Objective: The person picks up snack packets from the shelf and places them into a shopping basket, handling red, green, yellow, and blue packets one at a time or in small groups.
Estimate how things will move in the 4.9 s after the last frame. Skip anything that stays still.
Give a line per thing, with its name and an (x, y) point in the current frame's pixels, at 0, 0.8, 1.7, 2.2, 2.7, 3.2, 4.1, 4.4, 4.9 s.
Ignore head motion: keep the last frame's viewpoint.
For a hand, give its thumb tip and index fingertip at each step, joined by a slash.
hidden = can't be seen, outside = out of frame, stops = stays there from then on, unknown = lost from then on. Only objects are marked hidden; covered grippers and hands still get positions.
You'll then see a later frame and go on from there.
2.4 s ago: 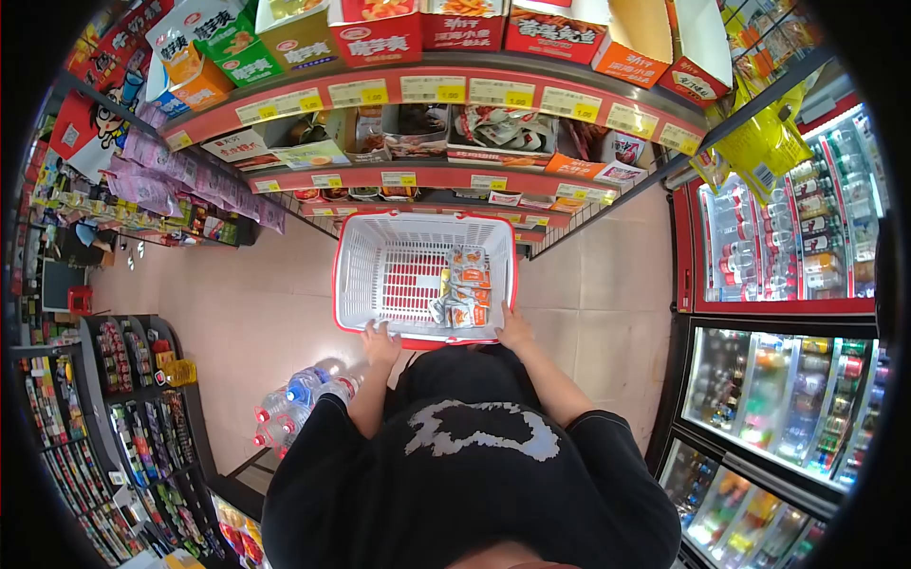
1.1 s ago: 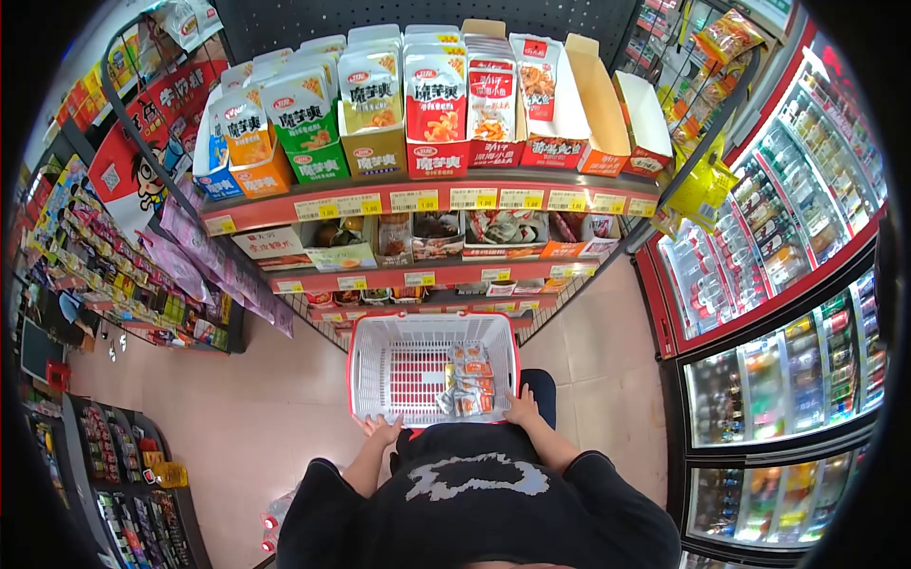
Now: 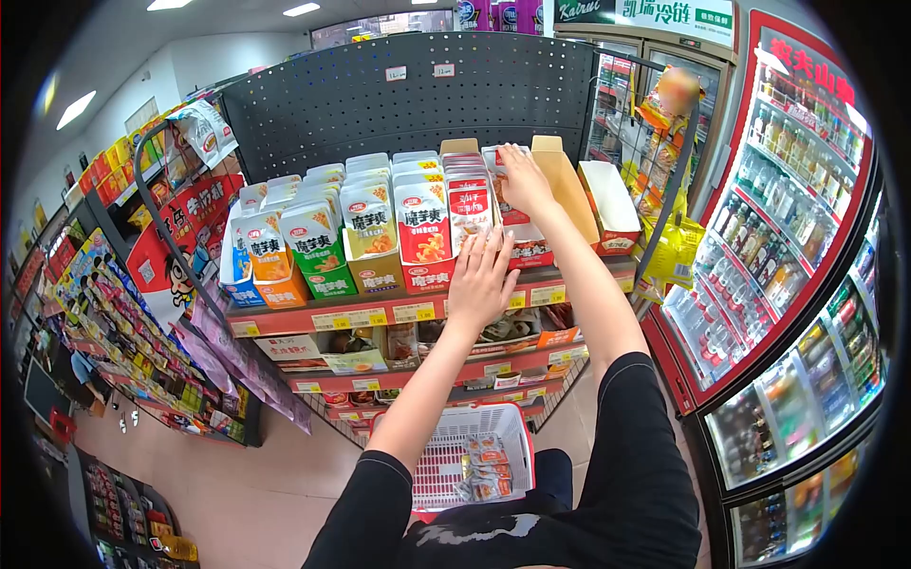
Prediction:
red and white snack packets with orange food picture: (510, 192) (509, 188) (517, 190) (530, 360) (476, 488) (496, 472) (496, 463) stops
left hand: (515, 271)/(510, 234) (515, 271)/(508, 234) (514, 272)/(507, 236) (495, 389)/(484, 351) (464, 488)/(459, 489) (493, 489)/(489, 486) (473, 305)/(472, 273) (491, 289)/(485, 252) (490, 289)/(485, 251)
right hand: (509, 176)/(502, 147) (513, 181)/(508, 148) (519, 171)/(522, 164) (533, 342)/(535, 326) (496, 501)/(504, 485) (490, 510)/(491, 493) (525, 304)/(518, 297) (485, 212)/(483, 172) (478, 227)/(483, 192)

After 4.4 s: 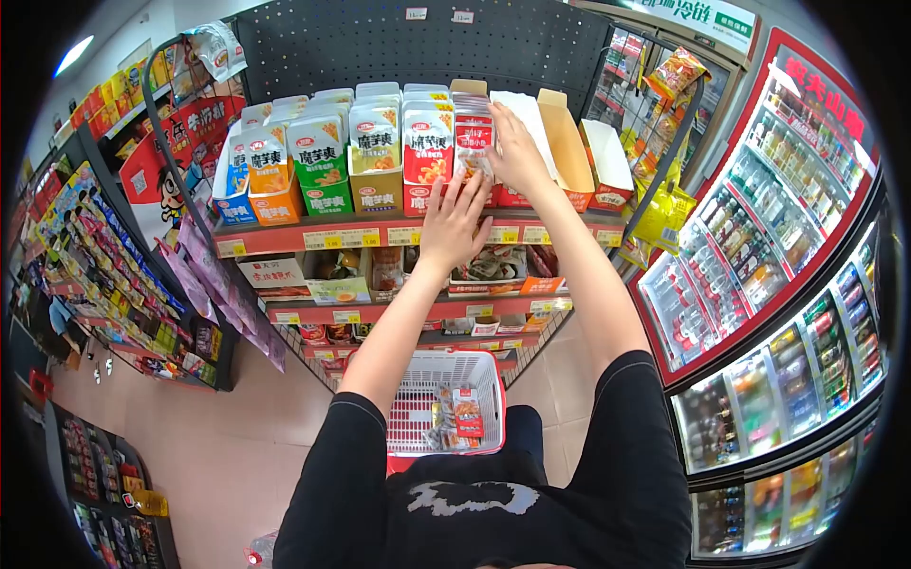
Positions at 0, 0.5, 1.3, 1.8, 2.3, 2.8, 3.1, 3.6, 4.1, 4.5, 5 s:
bunch of silver fish snack packets with red tops: (474, 147) (479, 158) (522, 240) (462, 379) (414, 427) (410, 428) (422, 438) (419, 415) stops
left hand: (488, 218)/(488, 181) (488, 218)/(487, 179) (460, 280)/(464, 249) (462, 392)/(457, 380) (416, 437)/(400, 430) (414, 429)/(400, 429) (420, 449)/(402, 442) (429, 431)/(424, 421) (411, 249)/(410, 222) (468, 221)/(470, 186) (468, 220)/(469, 183)
right hand: (491, 145)/(493, 108) (481, 159)/(490, 127) (546, 228)/(543, 206) (463, 371)/(473, 347) (468, 468)/(471, 450) (461, 459)/(467, 448) (461, 459)/(466, 448) (457, 452)/(464, 449) (481, 274)/(476, 275) (485, 131)/(484, 95) (481, 143)/(488, 123)

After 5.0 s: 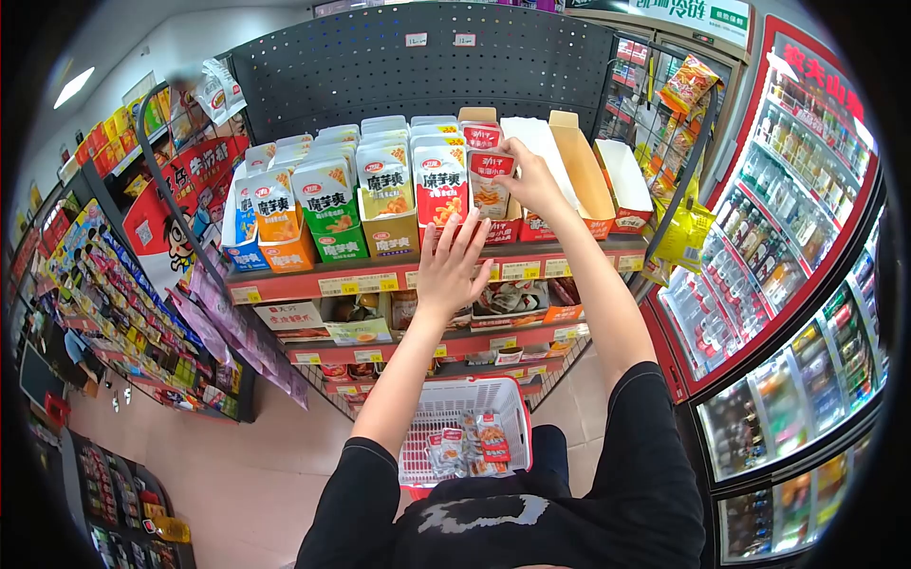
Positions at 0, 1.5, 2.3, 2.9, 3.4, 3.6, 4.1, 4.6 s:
bunch of silver fish snack packets with red tops: (491, 182) (475, 461) (448, 457) (449, 444) (451, 437) stops
bunch of silver fish snack packets with red tops: (481, 141) (481, 141) (481, 141) (481, 141) (481, 141) (481, 141) (479, 154) (483, 165)
left hand: (488, 260)/(486, 222) (477, 475)/(473, 466) (447, 476)/(435, 472) (459, 472)/(447, 463) (453, 329)/(460, 312) (486, 266)/(493, 235) (501, 260)/(495, 220) (501, 259)/(495, 219)
right hand: (496, 176)/(502, 155) (482, 450)/(483, 448) (483, 498)/(488, 475) (480, 492)/(489, 477) (490, 405)/(492, 402) (515, 292)/(514, 299) (497, 150)/(487, 118) (496, 149)/(491, 143)

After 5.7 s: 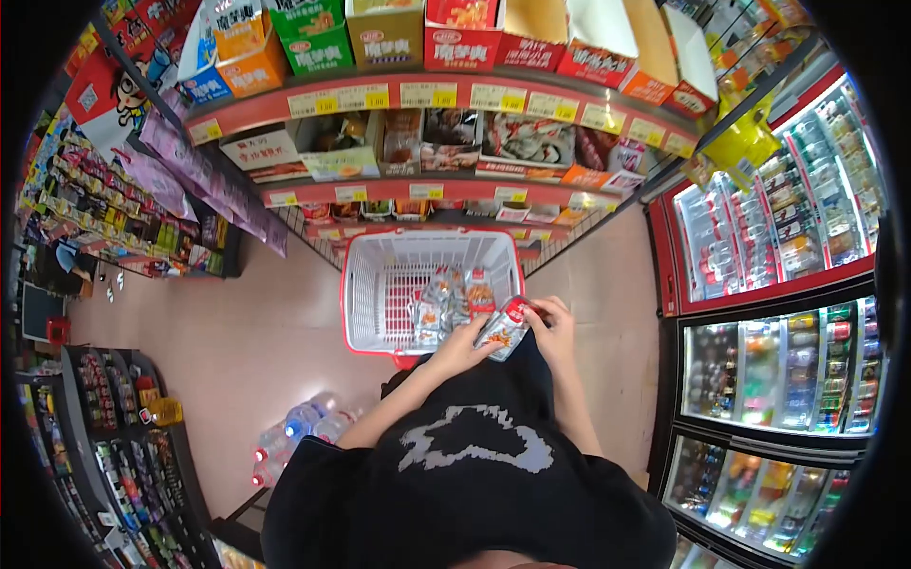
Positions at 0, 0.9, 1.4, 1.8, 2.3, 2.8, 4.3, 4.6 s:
bunch of silver fish snack packets with red tops: (504, 329) (431, 318) stops
bunch of red konjac snack packets: (463, 9) (463, 9) (463, 9) (463, 9) (463, 9) outside (505, 153) (475, 226)
left hand: (499, 345)/(491, 319) (426, 330)/(416, 321) (425, 347)/(416, 335) (419, 337)/(414, 328) (475, 60)/(475, 10) (486, 48)/(462, 1) (434, 130)/(476, 117) (490, 262)/(472, 219)
right hand: (526, 312)/(528, 305) (471, 367)/(478, 343) (470, 361)/(482, 346) (469, 347)/(480, 332) (549, 62)/(539, 73) outside (566, 94)/(547, 82) (488, 187)/(482, 183)

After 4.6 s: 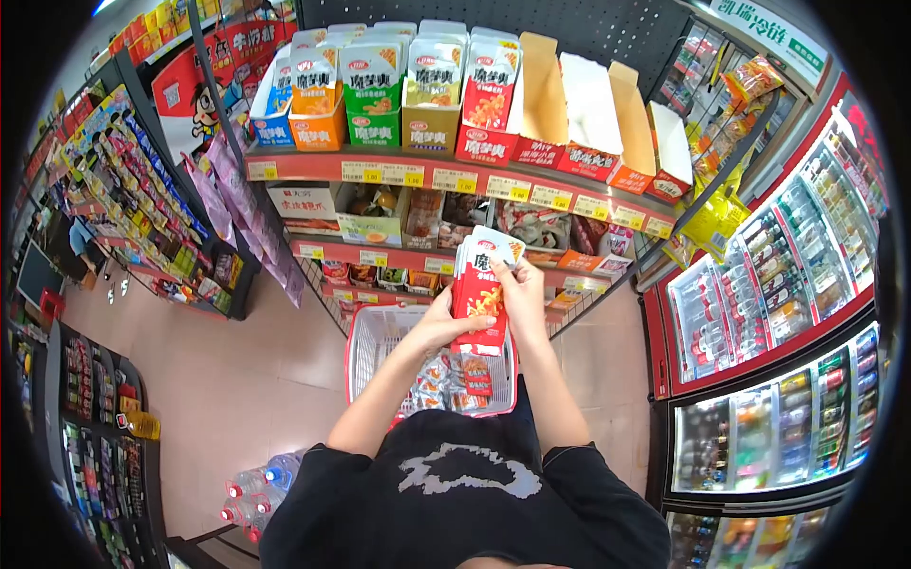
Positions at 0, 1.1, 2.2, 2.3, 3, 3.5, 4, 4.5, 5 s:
bunch of red konjac snack packets: (481, 292) (398, 383) (390, 380) stops
left hand: (492, 319)/(479, 286) (406, 391)/(385, 383) (394, 393)/(377, 385) (391, 399)/(371, 389) (424, 343)/(422, 323) (503, 161)/(502, 119) stops
right hand: (494, 260)/(490, 257) (443, 422)/(440, 406) (455, 411)/(452, 402) (454, 412)/(453, 404) (464, 369)/(464, 363) (538, 94)/(559, 67) (493, 82)/(505, 33) (503, 90)/(517, 54) (517, 72)/(516, 70)

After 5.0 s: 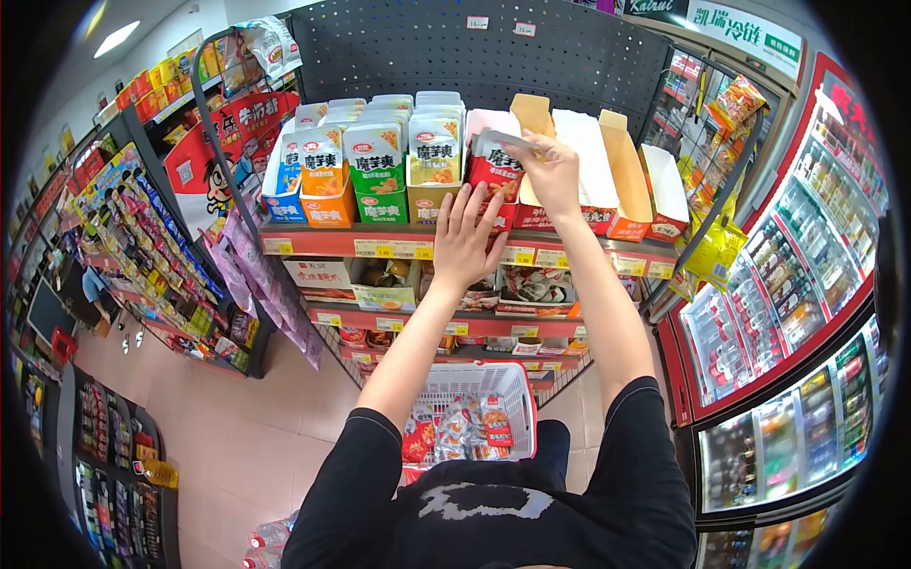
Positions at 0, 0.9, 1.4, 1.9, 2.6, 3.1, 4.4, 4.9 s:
bunch of red konjac snack packets: (497, 166) (546, 257) (454, 392) (460, 439) (415, 435) (416, 426) stops
left hand: (503, 232)/(501, 194) (381, 251)/(417, 224) (424, 394)/(452, 398) (461, 449)/(456, 441) (421, 443)/(403, 438) (413, 443)/(386, 440) (454, 213)/(435, 175) (451, 214)/(433, 178)
right hand: (512, 145)/(510, 142) (595, 199)/(588, 184) (454, 354)/(455, 352) (457, 412)/(459, 408) (447, 465)/(453, 455) (457, 465)/(463, 457) (483, 231)/(470, 213) (445, 154)/(451, 115)

